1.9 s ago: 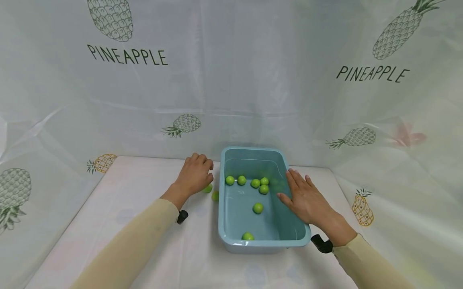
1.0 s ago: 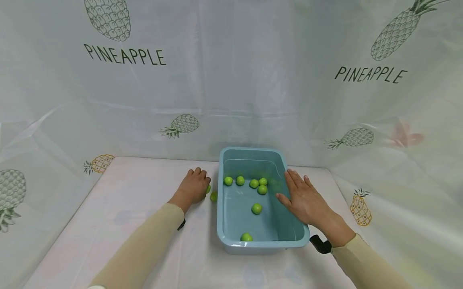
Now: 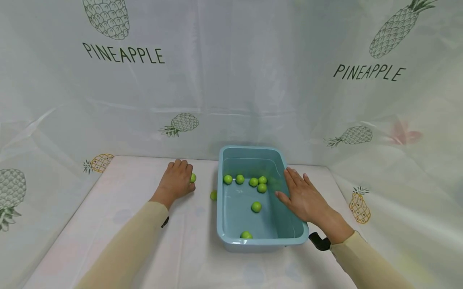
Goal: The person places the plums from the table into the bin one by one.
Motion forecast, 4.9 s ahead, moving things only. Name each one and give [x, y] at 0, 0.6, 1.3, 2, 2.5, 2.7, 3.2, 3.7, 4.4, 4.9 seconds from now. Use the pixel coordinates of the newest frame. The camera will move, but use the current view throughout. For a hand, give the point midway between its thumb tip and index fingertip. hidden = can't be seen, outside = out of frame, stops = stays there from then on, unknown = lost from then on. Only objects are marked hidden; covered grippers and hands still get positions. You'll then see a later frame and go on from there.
green plum: [192, 177] [188, 169] [206, 163] [227, 168] [242, 176] [246, 180] [248, 185] [250, 187] [237, 207] [237, 207]
left hand: [189, 180] [184, 172] [203, 165] [225, 170] [240, 180] [243, 184] [248, 188] [250, 189] [250, 191] [239, 177]

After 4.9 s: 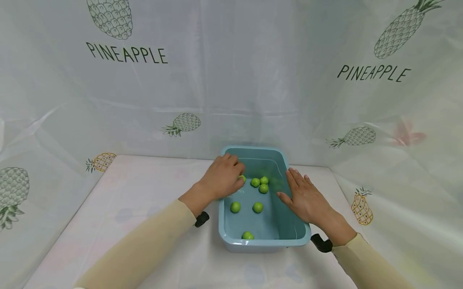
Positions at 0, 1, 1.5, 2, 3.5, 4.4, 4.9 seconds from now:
green plum: [216, 195] [216, 195] [216, 195] [216, 196] [196, 167] [206, 150] [228, 154]
left hand: [242, 178] [208, 175] [214, 194] [216, 193] [191, 168] [201, 151] [226, 155]

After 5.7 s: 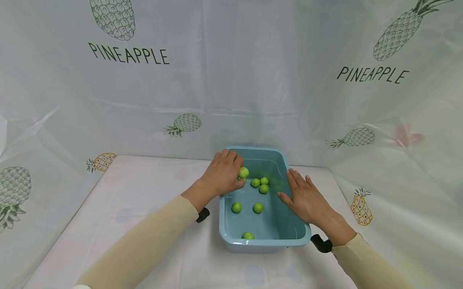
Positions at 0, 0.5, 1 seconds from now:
green plum: [244, 173] [236, 193] [236, 193]

